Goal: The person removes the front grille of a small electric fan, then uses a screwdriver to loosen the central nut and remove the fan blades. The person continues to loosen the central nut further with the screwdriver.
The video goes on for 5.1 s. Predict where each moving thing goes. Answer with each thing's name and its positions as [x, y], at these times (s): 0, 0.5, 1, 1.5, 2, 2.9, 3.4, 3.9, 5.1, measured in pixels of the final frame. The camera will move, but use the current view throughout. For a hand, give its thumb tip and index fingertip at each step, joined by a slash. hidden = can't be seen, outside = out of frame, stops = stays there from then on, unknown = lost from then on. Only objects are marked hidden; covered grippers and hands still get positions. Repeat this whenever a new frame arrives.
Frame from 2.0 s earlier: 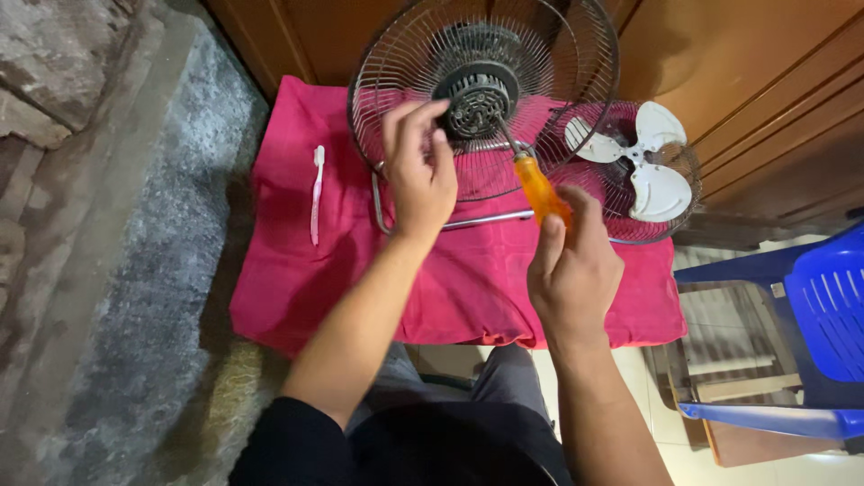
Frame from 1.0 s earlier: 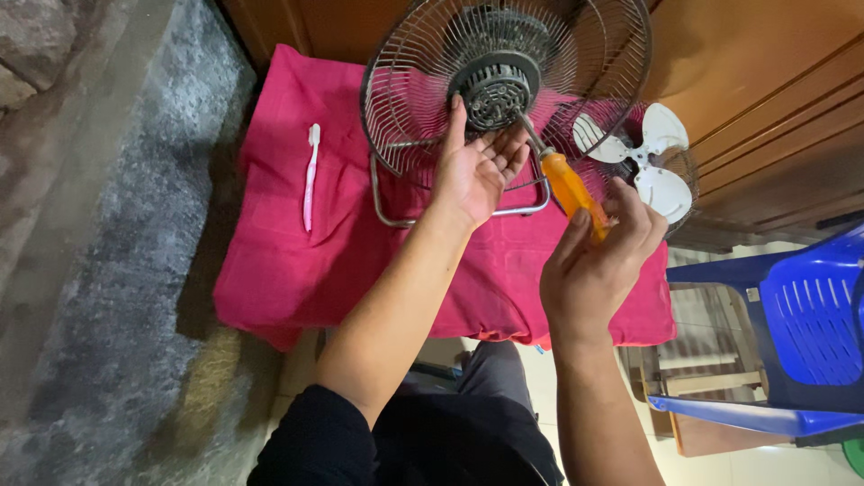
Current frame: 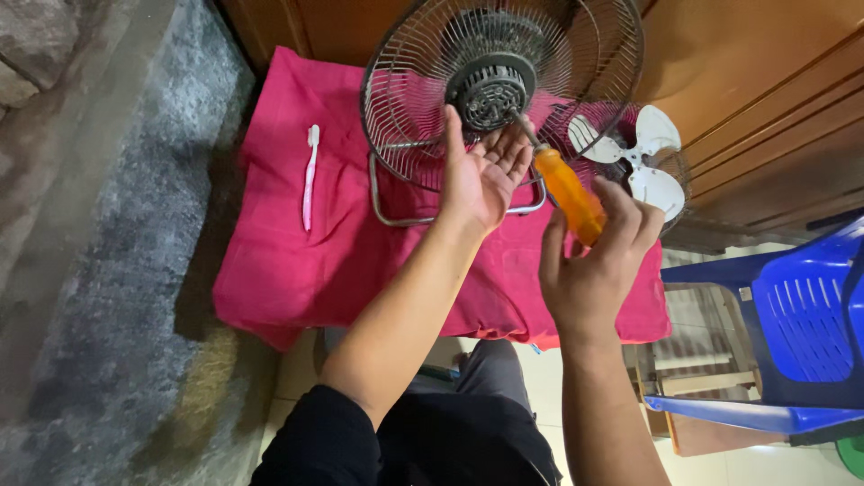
orange-handled screwdriver: [558, 174] [577, 180] [584, 190] [573, 186] [566, 182] [573, 181] [650, 214] [773, 331] [543, 180]
left hand: [447, 116]/[506, 126] [494, 127]/[524, 92] [514, 126]/[528, 107] [512, 122]/[529, 105] [511, 123]/[520, 103] [515, 128]/[522, 111] [531, 122]/[524, 111] [618, 261]/[622, 258] [483, 137]/[498, 72]
right hand: [563, 206]/[605, 183] [582, 209]/[629, 171] [569, 229]/[637, 189] [557, 228]/[623, 192] [572, 212]/[625, 174] [582, 211]/[613, 183] [658, 260]/[686, 251] [796, 371]/[825, 378] [558, 213]/[583, 201]

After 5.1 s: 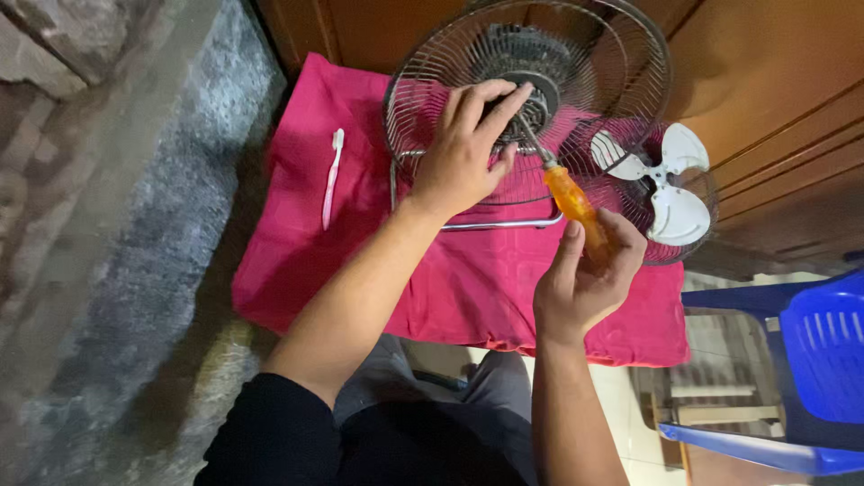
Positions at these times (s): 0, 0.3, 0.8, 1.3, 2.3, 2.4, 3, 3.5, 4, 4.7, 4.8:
orange-handled screwdriver: [564, 190] [560, 185] [563, 184] [567, 185] [564, 181] [563, 179] [557, 181] [548, 185] [548, 176] [539, 169] [542, 167]
left hand: [507, 146]/[526, 84] [510, 139]/[520, 83] [510, 134]/[521, 85] [499, 136]/[531, 87] [474, 89]/[540, 118] [476, 88]/[540, 114] [482, 87]/[542, 115] [482, 87]/[545, 115] [484, 89]/[539, 111] [500, 86]/[544, 109] [498, 83]/[547, 109]
right hand: [578, 224]/[604, 213] [578, 218]/[601, 210] [585, 215]/[605, 209] [604, 214]/[604, 208] [598, 208]/[602, 205] [592, 209]/[600, 205] [570, 214]/[593, 206] [562, 209]/[576, 199] [562, 214]/[580, 203] [538, 214]/[544, 189] [552, 229]/[537, 191]

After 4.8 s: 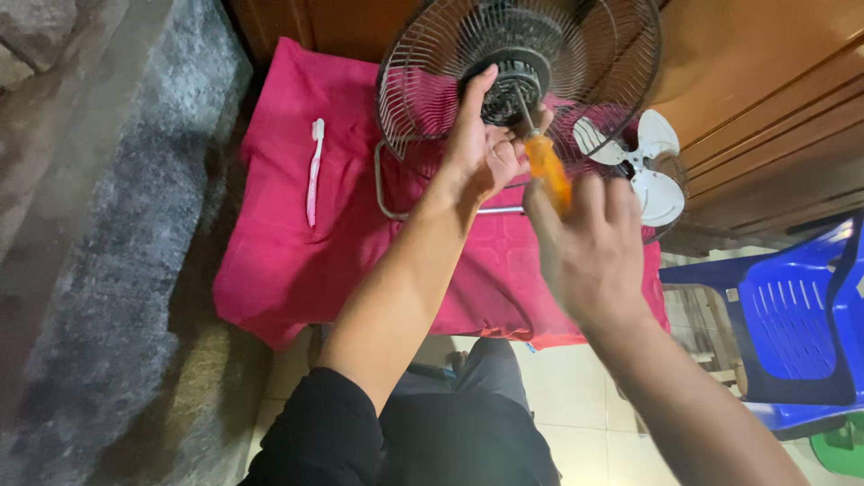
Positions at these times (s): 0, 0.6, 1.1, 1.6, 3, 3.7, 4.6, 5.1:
left hand: [491, 69]/[538, 97] [482, 77]/[531, 104] [484, 75]/[532, 115] [487, 121]/[487, 69] [507, 113]/[515, 66] [510, 117]/[512, 72] [459, 117]/[474, 131] [486, 102]/[490, 79]
right hand: [552, 220]/[539, 182] [545, 194]/[555, 153] [547, 189]/[568, 138] [547, 204]/[583, 162] [549, 193]/[608, 152] [553, 201]/[598, 156] [552, 200]/[592, 169] [554, 185]/[614, 154]

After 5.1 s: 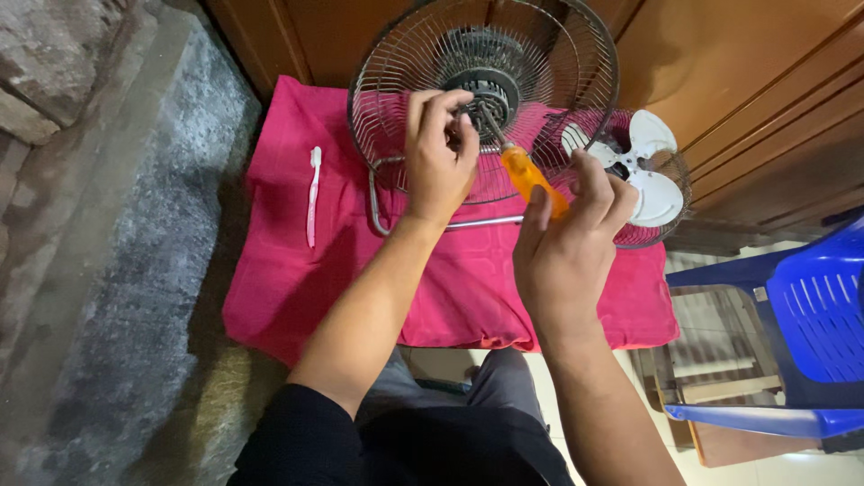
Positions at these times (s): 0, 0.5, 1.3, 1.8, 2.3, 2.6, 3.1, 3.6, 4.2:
orange-handled screwdriver: [521, 169] [525, 163] [526, 175] [530, 172] [522, 171] [519, 179] [519, 173] [582, 215] [698, 326]
left hand: [466, 119]/[467, 98] [483, 115]/[480, 92] [476, 117]/[478, 99] [481, 118]/[484, 100] [482, 117]/[483, 101] [482, 116]/[484, 101] [479, 115]/[483, 100] [490, 120]/[481, 109] [480, 127]/[484, 120]
right hand: [533, 193]/[583, 159] [532, 195]/[569, 162] [519, 208]/[584, 162] [533, 209]/[587, 166] [532, 200]/[573, 160] [525, 205]/[572, 160] [522, 207]/[554, 175] [613, 261]/[638, 244] [738, 382]/[752, 373]

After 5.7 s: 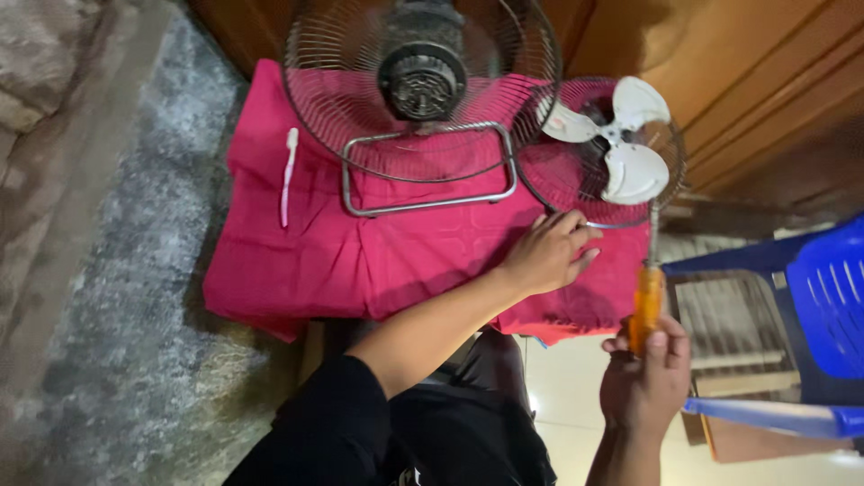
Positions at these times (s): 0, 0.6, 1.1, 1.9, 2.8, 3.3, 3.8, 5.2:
orange-handled screwdriver: [649, 290] [435, 183] [423, 172] [430, 170] [409, 168] [400, 164] [405, 161] [407, 145]
left hand: [595, 252]/[594, 237] [378, 107]/[419, 125] [398, 93]/[447, 114] [388, 88]/[452, 113] [389, 79]/[455, 94] [398, 84]/[453, 89] stops
right hand: [660, 332]/[656, 314] [441, 214]/[461, 196] [427, 202]/[447, 186] [433, 206]/[454, 188] [403, 208]/[429, 185] [389, 196]/[415, 178] [394, 188]/[420, 183] [415, 197]/[406, 146]

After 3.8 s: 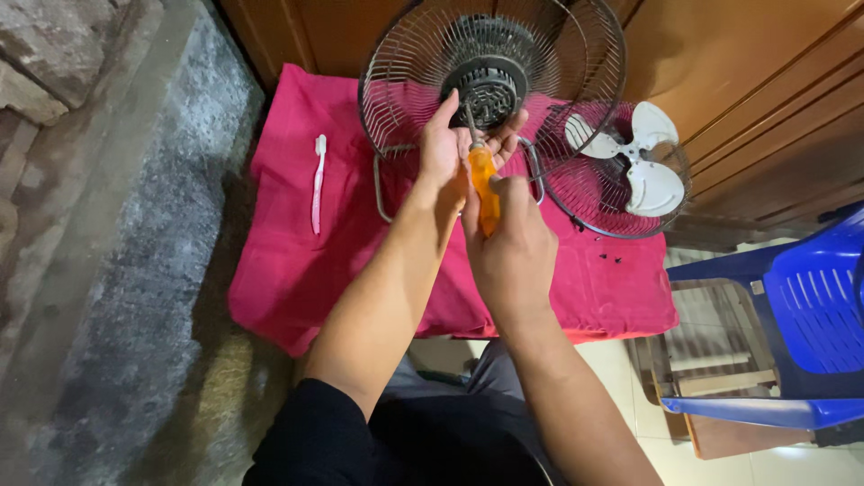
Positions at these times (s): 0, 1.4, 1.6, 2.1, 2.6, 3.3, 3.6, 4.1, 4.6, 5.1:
orange-handled screwdriver: [482, 169] [487, 153] [498, 166] [496, 162] [501, 162] [479, 157] [499, 159] [500, 155] [497, 156] [490, 162]
left hand: [450, 93]/[503, 99] [449, 88]/[502, 96] [451, 87]/[504, 95] [448, 90]/[504, 101] [450, 87]/[509, 116] [448, 97]/[516, 102] [455, 99]/[524, 99] stops
right hand: [468, 195]/[497, 191] [487, 205]/[490, 154] [486, 210]/[527, 155] [485, 200]/[537, 145] [510, 199]/[537, 153] [474, 204]/[495, 161] [506, 189]/[537, 152] [505, 192]/[538, 135] [501, 199]/[522, 142] [486, 197]/[527, 139]

